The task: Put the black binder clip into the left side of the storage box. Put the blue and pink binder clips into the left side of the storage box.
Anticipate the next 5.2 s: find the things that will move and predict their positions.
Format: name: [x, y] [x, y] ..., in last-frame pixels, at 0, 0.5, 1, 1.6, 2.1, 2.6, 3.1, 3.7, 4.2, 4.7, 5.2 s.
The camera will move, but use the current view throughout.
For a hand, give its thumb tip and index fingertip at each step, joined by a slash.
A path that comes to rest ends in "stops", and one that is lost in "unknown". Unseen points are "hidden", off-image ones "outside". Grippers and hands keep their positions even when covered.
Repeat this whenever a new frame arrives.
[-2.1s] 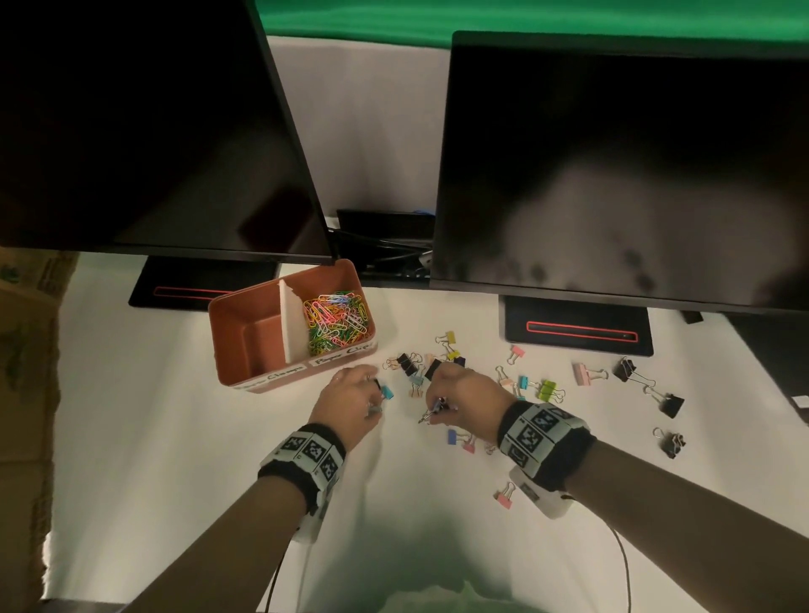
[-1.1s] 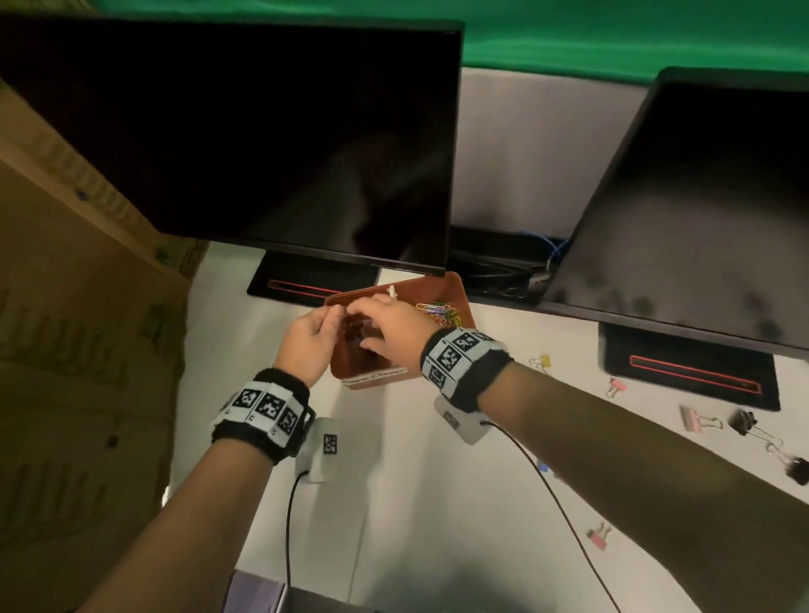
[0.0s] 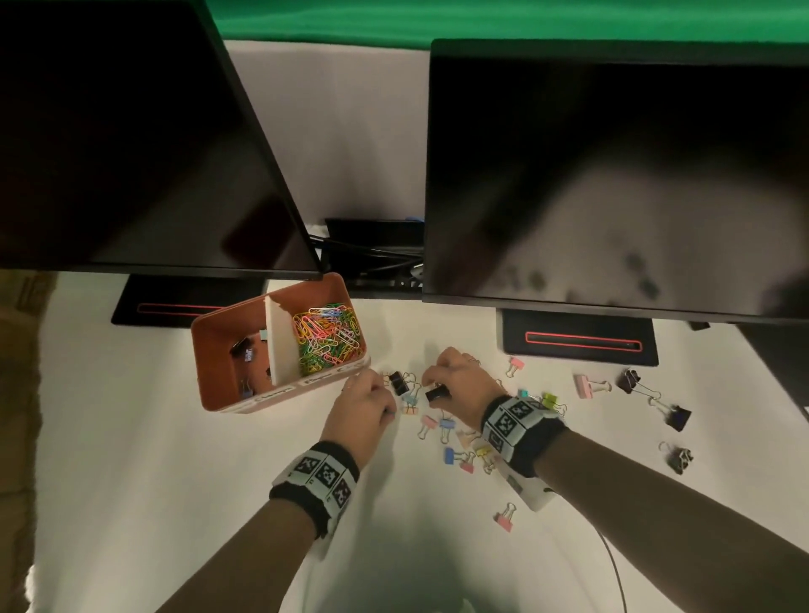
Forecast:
black binder clip: [398, 383] [399, 401] [388, 407] [269, 355] hidden hidden hidden hidden hidden hidden hidden
black binder clip: [437, 393] [449, 403] [448, 409] [331, 365] hidden hidden hidden hidden hidden hidden hidden
blue and pink binder clips: hidden hidden hidden hidden hidden hidden [435, 427] [418, 427] [317, 387] hidden hidden
left hand: [390, 413]/[387, 416] [408, 411]/[409, 412] [397, 415]/[404, 386] [291, 363]/[289, 342] [245, 334]/[258, 326] [451, 456]/[450, 397] [434, 440]/[440, 421] [429, 437]/[425, 432] [337, 401]/[325, 394] [191, 316]/[217, 326] [447, 424]/[449, 379]
right hand: [431, 402]/[424, 385] [444, 411]/[432, 396] [444, 413]/[436, 403] [322, 378]/[314, 363] [296, 349]/[288, 335] [496, 418]/[509, 366] [453, 446]/[448, 404] [466, 428]/[462, 419] [392, 418]/[393, 411] [225, 377]/[225, 344] [516, 406]/[529, 364]

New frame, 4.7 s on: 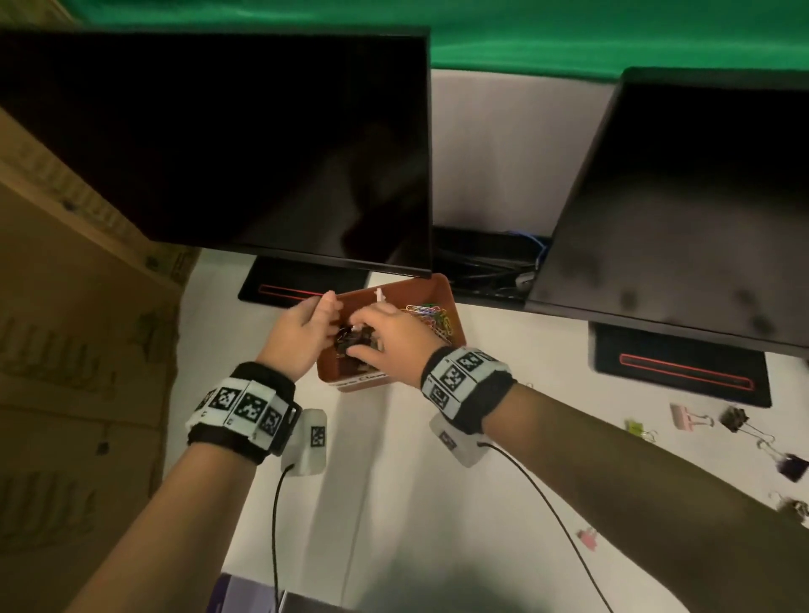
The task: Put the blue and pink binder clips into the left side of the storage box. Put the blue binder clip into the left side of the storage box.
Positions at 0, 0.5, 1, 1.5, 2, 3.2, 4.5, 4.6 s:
blue binder clip: [535, 464] [535, 464] [535, 465] [526, 448] [516, 440] hidden [519, 471] [517, 472]
left hand: [332, 293]/[346, 306] [542, 427]/[547, 385] [552, 483]/[561, 430] [543, 467]/[541, 443] [529, 451]/[532, 439] [346, 293]/[360, 304] [532, 487]/[531, 469] [531, 485]/[529, 473]
right hand: [350, 351]/[350, 322] [612, 424]/[627, 384] [590, 498]/[581, 426] [572, 462]/[562, 438] [564, 453]/[557, 434] [374, 330]/[372, 312] [585, 480]/[560, 442] [586, 479]/[568, 444]

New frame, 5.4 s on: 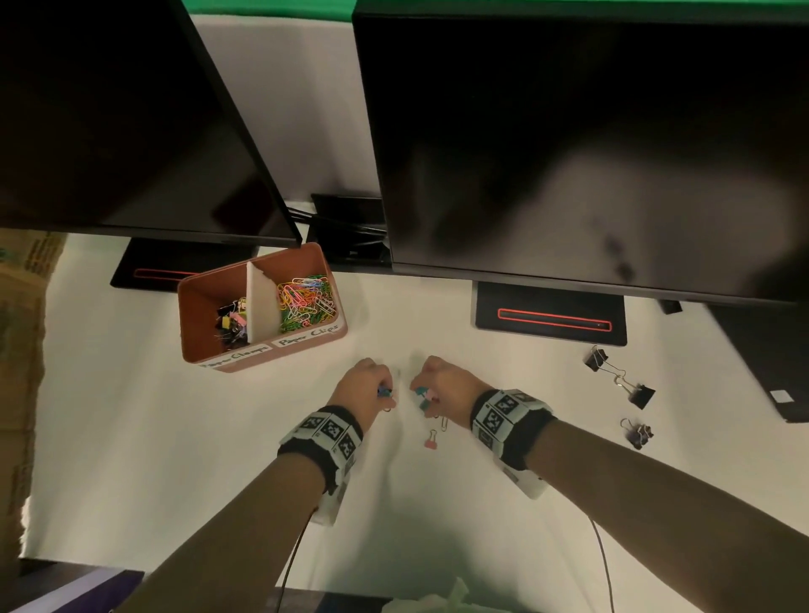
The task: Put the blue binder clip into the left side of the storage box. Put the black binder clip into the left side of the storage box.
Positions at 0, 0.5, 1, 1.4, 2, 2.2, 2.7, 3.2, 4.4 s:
blue binder clip: [384, 392] [366, 400] [236, 356] hidden hidden hidden hidden hidden hidden
teal binder clips: [422, 398] [422, 400] [354, 388] hidden hidden hidden hidden hidden hidden
large black binder clip: [595, 359] [595, 359] [595, 359] [595, 359] [595, 359] [595, 359] [595, 359] [595, 360] [495, 390]
large black binder clip: [641, 396] [641, 396] [641, 396] [641, 396] [641, 396] [641, 396] [641, 396] [641, 396] [570, 379]
black binder clip with folded handles: [638, 434] [638, 434] [638, 434] [638, 434] [625, 461] [620, 470] [625, 470] [634, 440] hidden
left hand: [392, 401]/[387, 390] [370, 401]/[370, 396] [262, 365]/[257, 352] [171, 275]/[190, 280] [436, 427]/[425, 406] [446, 453]/[433, 424] [426, 424]/[425, 420] [596, 381]/[616, 348] [514, 402]/[514, 382]
right hand: [427, 410]/[414, 388] [422, 404]/[418, 399] [350, 391]/[345, 388] [178, 318]/[180, 288] [529, 430]/[526, 394] [611, 505]/[593, 454] [619, 486]/[616, 480] [638, 456]/[628, 440] [576, 393]/[559, 369]

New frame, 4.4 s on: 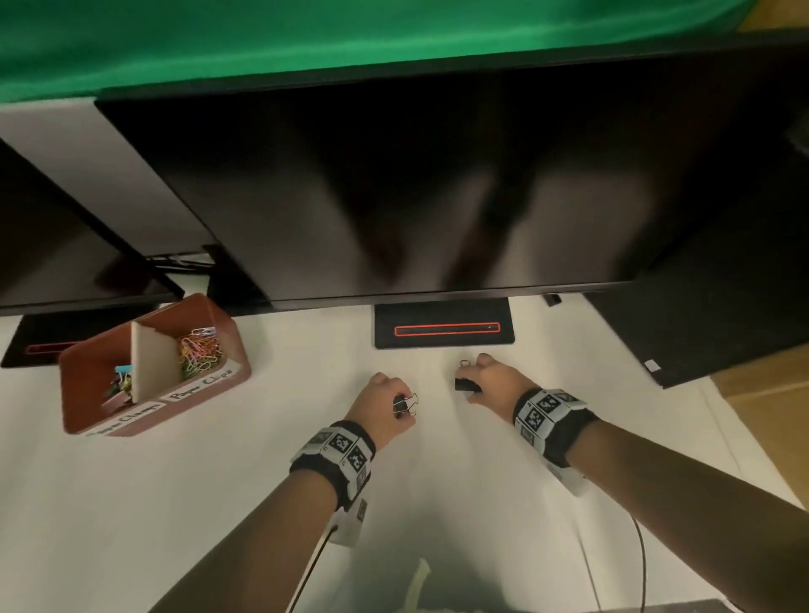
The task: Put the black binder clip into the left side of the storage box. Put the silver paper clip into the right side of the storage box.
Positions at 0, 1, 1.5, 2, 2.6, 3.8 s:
left hand: [411, 415]/[411, 395] [19, 357]/[54, 356] [119, 432]/[36, 423] [184, 475]/[110, 468] stops
right hand: [469, 396]/[455, 375] [61, 385]/[55, 348] [392, 429]/[387, 389] [377, 415]/[374, 410] [120, 385]/[110, 370] [179, 360]/[175, 355]

